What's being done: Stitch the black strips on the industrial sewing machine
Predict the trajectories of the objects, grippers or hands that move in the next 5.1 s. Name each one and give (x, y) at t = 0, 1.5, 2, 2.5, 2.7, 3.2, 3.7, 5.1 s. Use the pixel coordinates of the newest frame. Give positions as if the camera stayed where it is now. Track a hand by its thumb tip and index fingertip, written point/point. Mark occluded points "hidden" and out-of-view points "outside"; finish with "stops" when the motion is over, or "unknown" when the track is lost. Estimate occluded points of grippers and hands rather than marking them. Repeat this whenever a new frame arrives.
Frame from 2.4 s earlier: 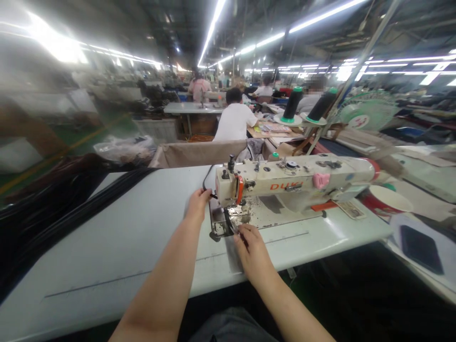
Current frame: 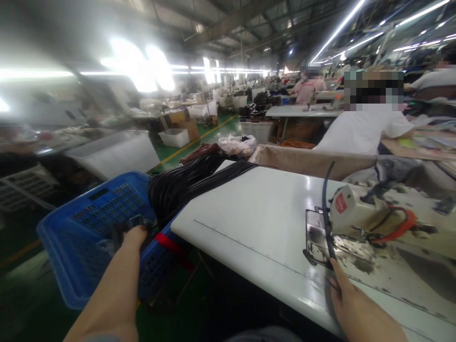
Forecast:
black strip: (327, 220) (338, 273) (339, 274) (342, 275) (343, 275) (341, 262) (328, 241) (315, 196)
left hand: (150, 228)/(148, 229) (331, 276)/(334, 260) (330, 286)/(334, 258) (328, 284)/(336, 259) (332, 285)/(337, 258) (338, 288)/(335, 256) (315, 246)/(328, 242) (320, 234)/(323, 235)

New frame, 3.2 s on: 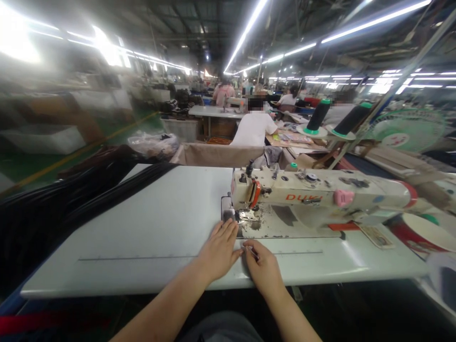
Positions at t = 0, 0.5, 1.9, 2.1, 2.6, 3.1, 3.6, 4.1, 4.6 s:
black strip: (239, 229) (234, 216) (223, 183) (219, 184) (214, 191) (217, 199) (196, 222) (237, 272) (232, 266)
small thread snips: (254, 254) (253, 252) (254, 256) (254, 256) (253, 255) (259, 255) (291, 283) outside outside
left hand: (242, 248)/(239, 225) (228, 223)/(236, 216) (231, 212)/(233, 212) (230, 217)/(233, 216) (231, 221)/(234, 220) (241, 233)/(238, 225) (236, 247)/(238, 236) (242, 253)/(241, 249) (238, 250)/(238, 241)
right hand: (248, 247)/(242, 245) (249, 249)/(243, 245) (250, 251)/(244, 249) (250, 250)/(244, 249) (250, 250)/(243, 249) (252, 251)/(246, 247) (286, 267)/(273, 271) outside outside

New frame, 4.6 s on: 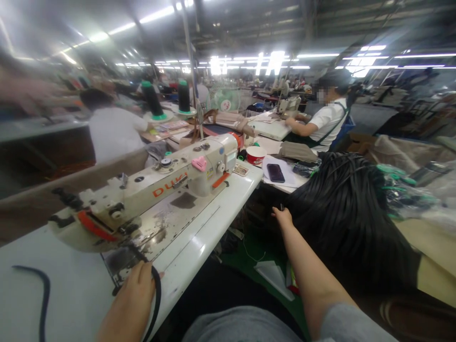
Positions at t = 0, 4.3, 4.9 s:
black strip: (157, 294) (130, 247) (127, 245)
small thread snips: (281, 208) hidden (197, 261)
left hand: (153, 274)/(153, 263) (139, 270)/(150, 254) (136, 264)/(139, 251)
right hand: (274, 204)/(277, 205) (187, 261)/(189, 254) (181, 266)/(183, 261)

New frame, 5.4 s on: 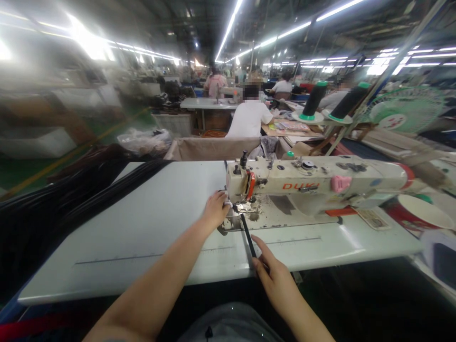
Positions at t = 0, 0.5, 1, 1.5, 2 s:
black strip: (229, 198) (227, 189) (225, 181) (223, 173) (198, 187)
black strip: (249, 238) (238, 225) (238, 224) (238, 222) (235, 216)
small thread snips: (264, 264) (249, 247) (249, 245) (249, 237) (231, 239)
right hand: (255, 257)/(252, 237) (244, 245)/(241, 232) (244, 243)/(241, 230) (246, 238)/(244, 225) (227, 223)/(222, 233)

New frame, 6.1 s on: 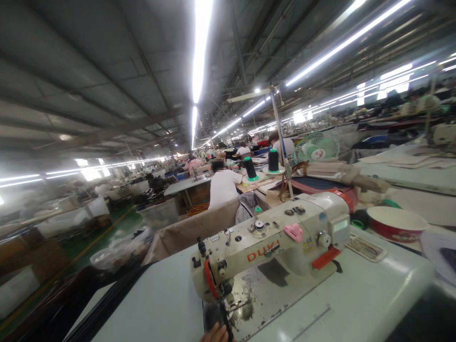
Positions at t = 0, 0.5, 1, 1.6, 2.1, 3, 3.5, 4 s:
black strip: hidden (227, 324) (227, 323) (226, 327) (221, 312) (197, 263) (190, 268) (184, 285)

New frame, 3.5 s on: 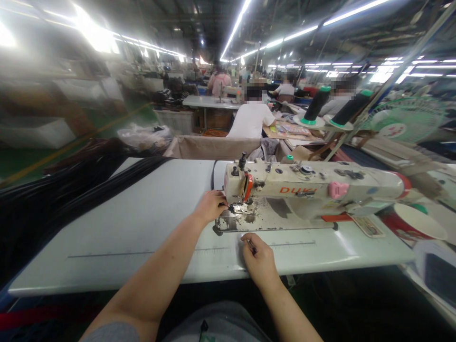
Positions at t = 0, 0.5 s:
black strip: (213, 176) (206, 184)

